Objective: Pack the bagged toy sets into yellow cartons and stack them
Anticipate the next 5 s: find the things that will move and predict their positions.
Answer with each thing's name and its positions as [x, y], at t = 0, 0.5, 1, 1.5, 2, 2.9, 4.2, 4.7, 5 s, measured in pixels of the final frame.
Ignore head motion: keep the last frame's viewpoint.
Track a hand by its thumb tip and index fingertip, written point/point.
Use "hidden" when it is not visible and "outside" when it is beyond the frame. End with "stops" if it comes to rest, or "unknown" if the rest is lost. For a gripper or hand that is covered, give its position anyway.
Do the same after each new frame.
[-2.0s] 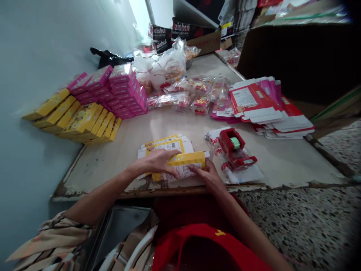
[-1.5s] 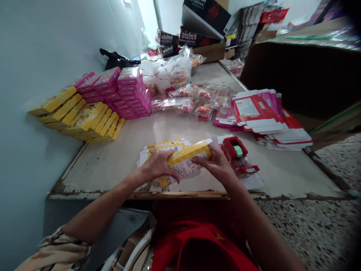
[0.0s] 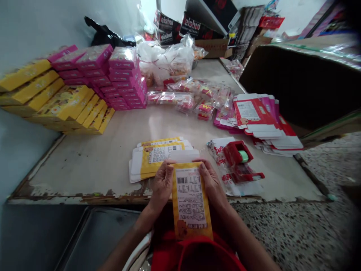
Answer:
yellow toy carton: [190, 199] [189, 198] [191, 192] [202, 195] [203, 188] [211, 197] [153, 147] [151, 146] [149, 142]
left hand: [173, 164]/[178, 167] [180, 164]/[178, 155] [186, 161]/[180, 164] [191, 165]/[191, 166] [188, 156]/[188, 159] [222, 166]/[216, 166] [157, 162]/[153, 139] [141, 142]/[141, 137] [170, 147]/[168, 130]
right hand: [199, 163]/[193, 159] [196, 162]/[193, 157] [198, 163]/[197, 163] [211, 172]/[208, 163] [254, 177]/[254, 157] [263, 185]/[262, 190] [205, 150]/[209, 147] [213, 100]/[214, 102] unknown

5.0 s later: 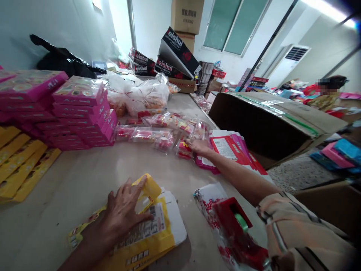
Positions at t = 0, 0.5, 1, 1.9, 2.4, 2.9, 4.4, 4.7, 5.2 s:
yellow toy carton: [116, 209] [106, 202] [50, 244] [63, 232] [52, 264] outside hidden hidden hidden
clear bag of toy food: [185, 148] [182, 154] [168, 165] [99, 162] [87, 217] [161, 233] hidden hidden hidden
left hand: [149, 212]/[145, 181] [123, 213]/[115, 165] [93, 237]/[68, 186] [103, 223]/[49, 191] [115, 236]/[37, 197] outside/[162, 256] outside outside outside

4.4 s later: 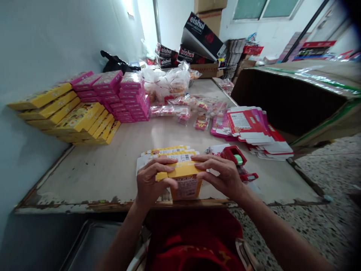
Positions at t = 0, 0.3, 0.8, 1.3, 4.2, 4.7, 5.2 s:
yellow toy carton: [183, 179] [186, 184] [186, 180] [193, 202] [69, 107] [80, 108] [80, 108]
yellow toy carton: [172, 158] [172, 158] [172, 158] [172, 158] [172, 158] [177, 162] [185, 166]
left hand: [180, 176]/[173, 171] [182, 172]/[179, 169] [183, 179]/[176, 171] [191, 176]/[189, 175] [86, 123]/[80, 110] [177, 165]/[175, 153] [191, 166]/[182, 165]
right hand: [197, 174]/[195, 169] [196, 173]/[195, 167] [196, 176]/[192, 172] [246, 168]/[247, 173] [189, 197]/[195, 207] [197, 167]/[200, 164] [198, 172]/[211, 163]

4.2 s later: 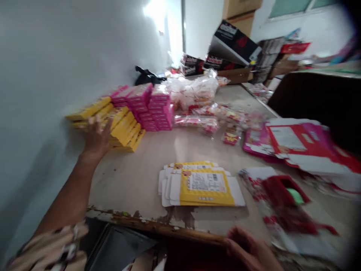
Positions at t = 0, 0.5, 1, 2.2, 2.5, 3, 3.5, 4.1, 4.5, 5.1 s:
yellow toy carton: [206, 186] [207, 183] [231, 201] [257, 239] [237, 226] [235, 199] [256, 256] [240, 250] [234, 239] [240, 256]
left hand: [120, 134]/[117, 122] [203, 184]/[201, 169] [229, 197]/[217, 193] unknown
right hand: [225, 237]/[231, 250] [233, 196]/[234, 190] [236, 205]/[253, 194] [248, 232]/[230, 210] [243, 224]/[227, 216] [244, 211]/[250, 196] [246, 224]/[241, 186] [239, 200]/[233, 189] [231, 199]/[236, 203] [240, 219]/[239, 212]

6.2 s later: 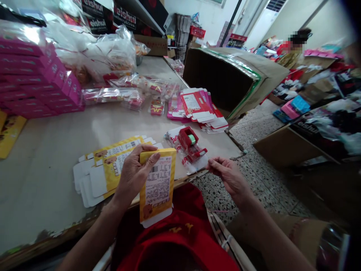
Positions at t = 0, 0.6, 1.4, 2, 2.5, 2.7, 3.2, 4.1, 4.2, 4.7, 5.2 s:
yellow toy carton: [157, 184] [166, 196] [81, 155] [93, 141] [77, 134] [59, 132] [103, 128] [121, 151] [118, 147] [111, 151] [107, 155]
clear bag of toy food: [157, 106] [157, 106] [157, 106] [154, 110] [152, 115] [133, 88] [116, 91] [127, 123] [124, 129] [123, 145] hidden
left hand: [161, 154]/[156, 152] [192, 151]/[188, 160] [85, 164]/[79, 138] [76, 136]/[79, 133] [88, 143]/[81, 113] [70, 148]/[61, 108] [126, 142]/[71, 113] [101, 135]/[103, 126] [95, 134]/[79, 124] [83, 150]/[95, 151] [94, 152]/[90, 149]
right hand: [207, 159]/[208, 163] [207, 165]/[210, 169] [143, 141]/[149, 133] unknown

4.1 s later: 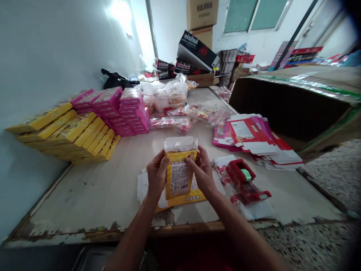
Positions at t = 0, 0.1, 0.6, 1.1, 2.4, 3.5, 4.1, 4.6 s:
yellow toy carton: [180, 173] [177, 169] [175, 173] [174, 176] [189, 202] [223, 232] [217, 242] [93, 145]
clear bag of toy food: [180, 146] [177, 150] [175, 164] hidden hidden hidden hidden hidden
left hand: [169, 158]/[169, 149] [164, 156]/[155, 146] [158, 168]/[163, 170] [164, 171]/[163, 168] [180, 175]/[173, 175] [233, 194]/[228, 201] [248, 226]/[231, 208] [71, 153]/[79, 142]
right hand: [188, 157]/[194, 140] [185, 157]/[196, 141] [187, 163]/[182, 167] [187, 168]/[179, 157] [269, 174]/[265, 177] [272, 217]/[279, 227] [237, 218]/[245, 212] [208, 198]/[211, 203]

